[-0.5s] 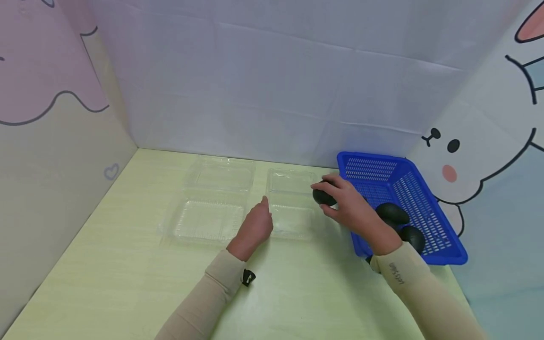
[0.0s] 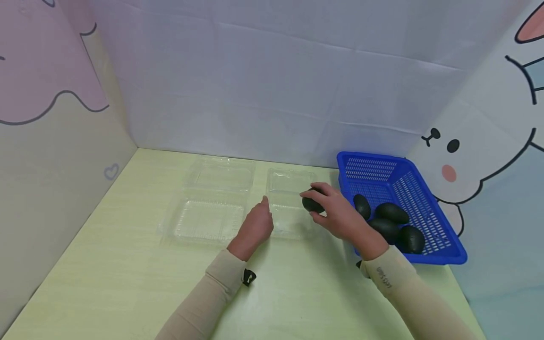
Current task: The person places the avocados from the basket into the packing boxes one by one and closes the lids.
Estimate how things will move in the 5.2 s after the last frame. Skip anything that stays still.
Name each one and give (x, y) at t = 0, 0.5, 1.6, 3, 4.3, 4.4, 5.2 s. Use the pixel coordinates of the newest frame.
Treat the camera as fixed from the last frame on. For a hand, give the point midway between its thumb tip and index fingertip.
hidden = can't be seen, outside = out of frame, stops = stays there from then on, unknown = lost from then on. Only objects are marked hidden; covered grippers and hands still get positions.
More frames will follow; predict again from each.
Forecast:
dark avocado: (314, 203) (304, 210) stops
right hand: (304, 205) (295, 213) (293, 216) (291, 219) (295, 217) (298, 215) (341, 195)

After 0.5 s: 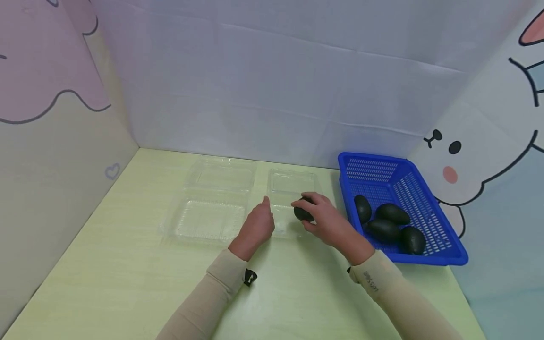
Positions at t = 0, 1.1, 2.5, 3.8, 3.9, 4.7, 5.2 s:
right hand: (296, 214) (294, 217) (292, 219) (296, 218) (299, 216) (342, 196) (359, 192)

